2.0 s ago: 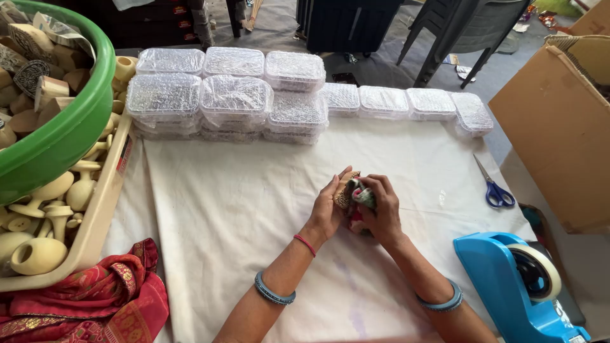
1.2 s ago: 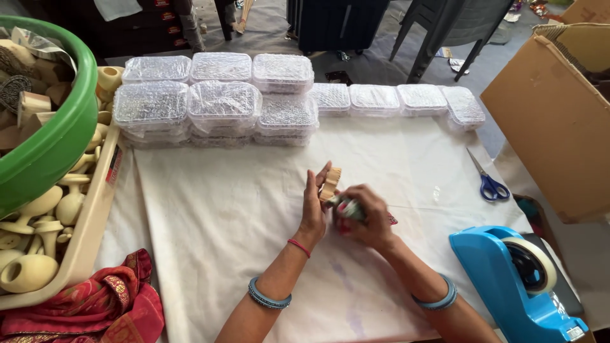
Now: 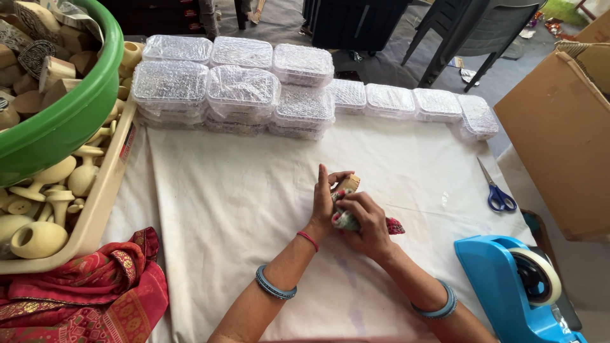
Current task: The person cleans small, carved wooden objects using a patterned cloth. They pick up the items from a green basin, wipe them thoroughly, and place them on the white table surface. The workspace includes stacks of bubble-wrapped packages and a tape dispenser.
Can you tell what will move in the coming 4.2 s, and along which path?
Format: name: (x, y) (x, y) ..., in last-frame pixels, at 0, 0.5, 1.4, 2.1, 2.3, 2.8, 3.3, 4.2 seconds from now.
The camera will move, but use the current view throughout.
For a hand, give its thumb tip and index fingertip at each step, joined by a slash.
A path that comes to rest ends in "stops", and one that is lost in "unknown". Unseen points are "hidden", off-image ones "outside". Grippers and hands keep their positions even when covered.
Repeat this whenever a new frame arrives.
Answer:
carved wooden printing block: (347, 187) (345, 195) (339, 185) (344, 190) (327, 187) (352, 182) (341, 188) (335, 181)
red and green floral cloth: (351, 217) (368, 200) (346, 216) (357, 209) (350, 213) (373, 203) (354, 195) (354, 208)
left hand: (319, 165)/(352, 173) (344, 173)/(359, 176) (330, 168)/(342, 166) (347, 175)/(351, 170) (312, 165)/(328, 164) (332, 173)/(336, 174) (341, 176)/(349, 169) (322, 167)/(332, 161)
right hand: (341, 222)/(340, 202) (367, 187)/(373, 174) (339, 226)/(333, 204) (352, 192)/(353, 182) (338, 205)/(340, 200) (370, 181)/(371, 170) (356, 200)/(350, 172) (345, 205)/(347, 188)

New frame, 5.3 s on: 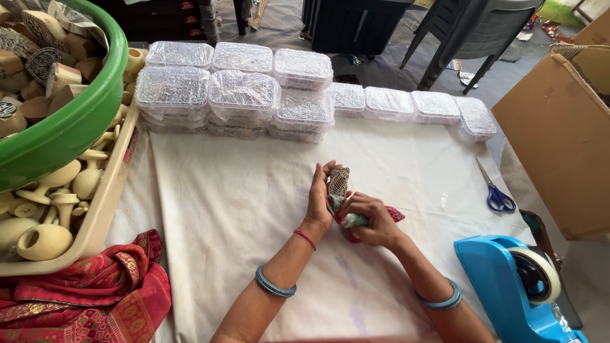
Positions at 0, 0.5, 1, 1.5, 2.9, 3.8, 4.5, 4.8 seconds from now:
carved wooden printing block: (338, 184) (344, 180) (354, 185) (359, 178) (365, 182) (361, 173) (352, 177) (343, 175)
red and green floral cloth: (355, 216) (356, 196) (380, 206) (376, 198) (376, 197) (370, 208) (374, 207) (370, 211)
left hand: (316, 165)/(335, 161) (328, 166)/(342, 157) (338, 173)/(347, 169) (364, 191)/(358, 176) (361, 197)/(363, 172) (357, 197)/(361, 185) (349, 175)/(350, 160) (347, 173)/(343, 157)
right hand: (357, 230)/(344, 221) (339, 207)/(354, 172) (366, 193)/(364, 182) (372, 182)/(378, 167) (378, 177)/(374, 168) (358, 192)/(360, 188) (363, 185)/(361, 176) (359, 191)/(359, 186)

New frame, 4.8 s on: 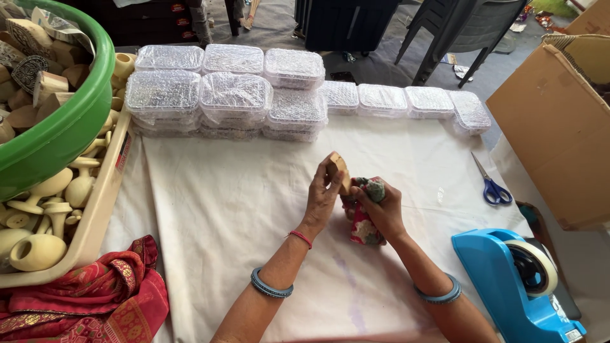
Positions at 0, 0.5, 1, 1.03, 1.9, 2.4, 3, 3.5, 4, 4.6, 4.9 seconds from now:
carved wooden printing block: (338, 173) (338, 178) (341, 190) (339, 188) (347, 190) (337, 193) (337, 201) (334, 201) (335, 198) (326, 188) (327, 188)
red and green floral cloth: (366, 210) (347, 201) (357, 194) (355, 198) (368, 201) (369, 203) (355, 203) (351, 205) (352, 209) (366, 209) (362, 223)
left hand: (342, 172)/(338, 155) (325, 169)/(339, 165) (335, 172)/(349, 174) (332, 171)/(346, 173) (344, 177)/(353, 173) (333, 173)/(346, 171) (338, 176)/(350, 178) (335, 176)/(349, 177) (334, 176)/(350, 175) (320, 165)/(332, 167) (313, 166)/(332, 166)
right hand: (354, 190)/(355, 185) (351, 213)/(341, 183) (364, 199)/(355, 177) (359, 205)/(351, 182) (373, 183)/(374, 171) (370, 181)/(372, 172) (359, 210)/(353, 184) (357, 213)/(349, 187) (356, 215)/(349, 190) (365, 204)/(364, 188) (362, 249)/(352, 202)

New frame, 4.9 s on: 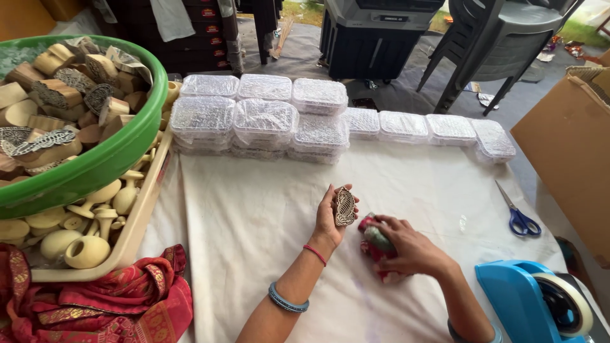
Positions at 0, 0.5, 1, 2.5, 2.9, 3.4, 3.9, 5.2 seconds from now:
carved wooden printing block: (344, 207) (347, 208) (348, 217) (363, 196) (361, 189) (366, 188) (363, 187) (346, 197)
red and green floral cloth: (378, 243) (361, 209) (363, 210) (383, 210) (389, 207) (380, 207) (397, 198) (349, 223)
left hand: (331, 186)/(350, 186) (342, 189)/(356, 185) (351, 189)/(364, 191) (351, 191)/(360, 193) (351, 192)/(360, 189) (359, 192)/(365, 183) (354, 191)/(360, 182) (334, 183)/(357, 189)
right hand: (378, 268)/(369, 221) (353, 228)/(359, 198) (361, 219)/(366, 196) (378, 200)/(381, 192) (387, 194)/(390, 190) (377, 201)/(381, 190) (395, 186)/(400, 180) (340, 245)/(344, 215)

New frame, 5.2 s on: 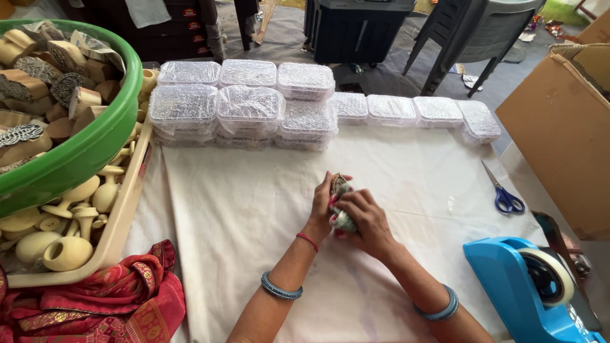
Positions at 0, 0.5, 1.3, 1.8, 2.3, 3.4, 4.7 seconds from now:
carved wooden printing block: (338, 187) (346, 201) (326, 189) (330, 187) (332, 189) (345, 177) (346, 178)
red and green floral cloth: (342, 213) (368, 201) (344, 211) (351, 208) (349, 207) (360, 193) (364, 195)
left hand: (326, 172)/(349, 177) (341, 173)/(354, 185) (311, 166)/(329, 160) (320, 165)/(337, 164) (323, 165)/(341, 170) (346, 182)/(343, 165) (353, 185)/(348, 163)
right hand: (334, 235)/(337, 206) (363, 190)/(364, 184) (328, 206)/(337, 192) (339, 197)/(341, 189) (340, 198)/(343, 188) (356, 185)/(361, 178) (359, 191)/(363, 171)

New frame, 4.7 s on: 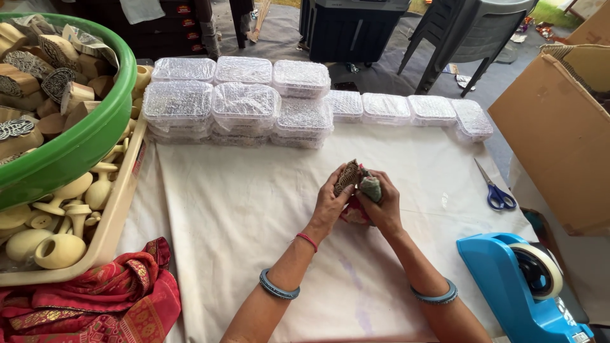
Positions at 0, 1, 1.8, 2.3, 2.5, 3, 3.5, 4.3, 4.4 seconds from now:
red and green floral cloth: (363, 195) (376, 187) (357, 187) (383, 186) (373, 189) (361, 196) (362, 191) (357, 187) (349, 196)
left hand: (353, 185)/(348, 163) (346, 183)/(331, 164) (357, 190)/(350, 174) (356, 190)/(351, 169) (358, 193)/(354, 173) (346, 180)/(337, 158) (338, 175)/(341, 160) (345, 182)/(341, 170) (338, 179)/(336, 170)
right hand: (359, 192)/(363, 171) (374, 184)/(377, 169) (350, 207)/(352, 176) (383, 178)/(384, 169) (370, 177)/(371, 170) (351, 189)/(358, 179) (348, 193)/(360, 168) (353, 198)/(354, 175) (346, 209)/(344, 185)

